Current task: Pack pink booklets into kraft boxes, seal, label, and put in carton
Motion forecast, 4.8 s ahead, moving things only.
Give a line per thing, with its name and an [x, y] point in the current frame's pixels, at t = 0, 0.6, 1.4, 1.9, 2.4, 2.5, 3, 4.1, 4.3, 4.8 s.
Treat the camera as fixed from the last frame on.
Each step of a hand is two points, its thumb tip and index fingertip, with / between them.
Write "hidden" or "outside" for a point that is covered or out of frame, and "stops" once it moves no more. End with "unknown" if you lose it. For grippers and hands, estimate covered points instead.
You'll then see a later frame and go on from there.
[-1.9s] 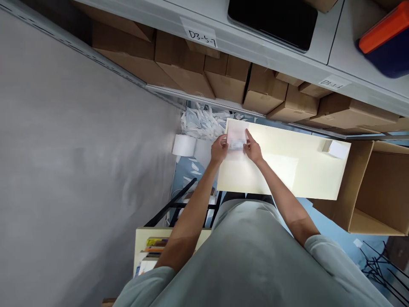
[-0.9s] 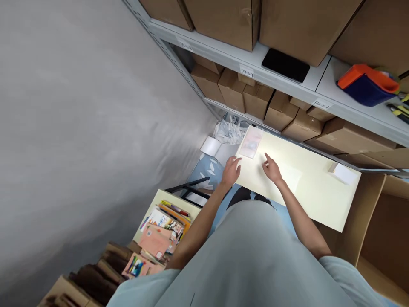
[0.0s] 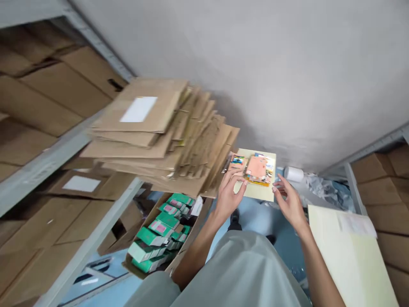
kraft box with white label: [142, 107] [77, 99] [94, 112] [228, 69] [266, 114] [268, 119] [251, 134] [372, 267] outside outside
left hand: [243, 181]/[244, 183] [113, 145]/[117, 141] [125, 147]/[143, 150] [186, 148]/[199, 139] [233, 179]/[235, 170] [235, 177]/[237, 169] [236, 167]/[239, 165] [323, 230]/[313, 222] [362, 255]/[349, 243] [375, 267]/[369, 255]
right hand: [273, 187]/[274, 175] [139, 130]/[158, 139] [148, 144]/[172, 157] [222, 149]/[232, 152] [253, 176]/[259, 175] [255, 179]/[261, 178] [251, 182]/[255, 184] outside outside outside

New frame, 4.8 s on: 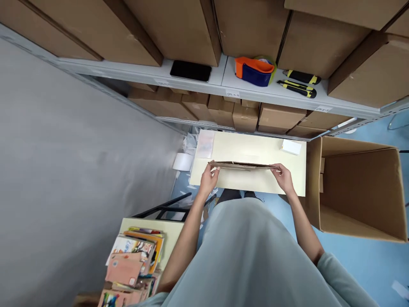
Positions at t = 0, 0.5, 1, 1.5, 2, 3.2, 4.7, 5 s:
kraft box with white label: [243, 165] [239, 169] [239, 169] [253, 162] [253, 159] [248, 163] stops
left hand: [219, 167]/[217, 161] [221, 167]/[220, 162] [219, 165]/[217, 169] [230, 161]/[225, 167] [228, 159]/[226, 164] [239, 171]/[236, 162] [224, 163]/[225, 157] [239, 161]/[237, 156]
right hand: [271, 168]/[270, 167] [261, 172]/[272, 167] [264, 179]/[269, 166] [285, 171]/[284, 159] [278, 169]/[277, 158] [263, 154]/[264, 153] [264, 164]/[266, 158] [265, 163]/[267, 156]

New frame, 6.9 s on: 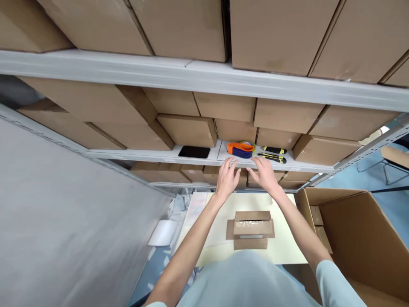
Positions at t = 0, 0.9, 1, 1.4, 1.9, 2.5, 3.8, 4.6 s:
orange and blue tape dispenser: [241, 150] [240, 154] [241, 166] [250, 220] [253, 235] [253, 240] [255, 218] [257, 228]
left hand: [239, 169]/[239, 161] [230, 180]/[233, 173] [227, 186]/[228, 178] [232, 221]/[234, 212] [239, 228]/[242, 223] [240, 230]/[240, 229] [234, 222]/[233, 224] [239, 228]/[238, 227]
right hand: [248, 168]/[248, 159] [242, 164]/[244, 159] [242, 176]/[245, 171] [249, 230]/[251, 223] [249, 247]/[257, 245] [250, 256]/[260, 252] [254, 227]/[264, 224] [254, 237]/[262, 232]

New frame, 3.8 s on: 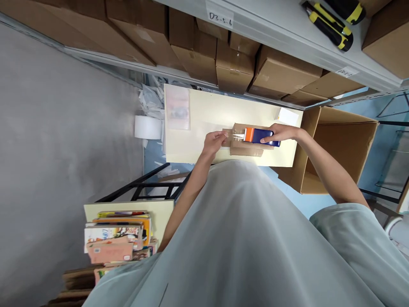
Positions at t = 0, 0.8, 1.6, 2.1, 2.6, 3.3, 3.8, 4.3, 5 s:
kraft box with white label: [247, 140] [247, 140] [249, 143] [258, 144] stops
orange and blue tape dispenser: [260, 136] [258, 145] [258, 144] [264, 142] [288, 145] [298, 144] [291, 145] [294, 127] outside
left hand: [230, 134]/[227, 136] [233, 140]/[233, 139] [248, 157]/[241, 132] [256, 146]/[241, 125] [250, 149]/[238, 124] [252, 150]/[239, 123] [257, 152]/[240, 125] [288, 154]/[299, 127] [254, 38]/outside
right hand: [259, 145]/[267, 143] [254, 153]/[261, 149] [253, 154]/[262, 150] [256, 149]/[262, 145] [283, 153]/[285, 152] [293, 151]/[298, 152] [286, 149]/[287, 148] [292, 136]/[291, 127] [264, 0]/outside

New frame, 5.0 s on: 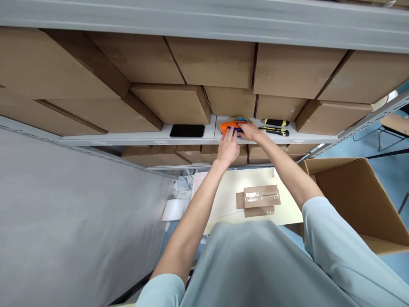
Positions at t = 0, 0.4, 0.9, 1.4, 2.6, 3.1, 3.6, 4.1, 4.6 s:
kraft box with white label: [261, 199] [261, 199] [266, 195] [264, 198] [246, 197] [246, 205] [249, 198] [265, 189] [258, 185]
left hand: [238, 146]/[237, 131] [246, 155]/[244, 141] [264, 200]/[250, 190] [263, 196]/[243, 191] unknown
right hand: [239, 134]/[238, 129] [248, 140]/[249, 128] [273, 193]/[279, 183] [273, 191]/[275, 183] [261, 192]/[261, 188] [257, 200]/[261, 200] [271, 195]/[269, 195] [288, 188]/[288, 190] [276, 197]/[277, 189]

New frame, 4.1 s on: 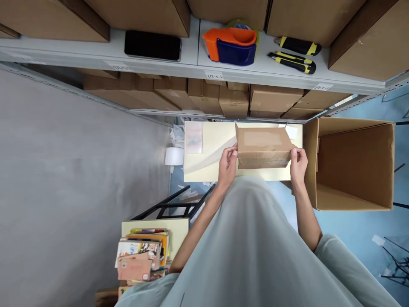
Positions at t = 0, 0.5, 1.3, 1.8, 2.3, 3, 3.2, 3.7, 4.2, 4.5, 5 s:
kraft box with white label: [263, 148] [255, 142] [250, 150] [246, 154] [245, 158] [244, 161] [244, 162] [244, 155] [242, 156] [241, 156] [231, 158]
right hand: [291, 149]/[290, 152] [273, 157]/[276, 149] unknown

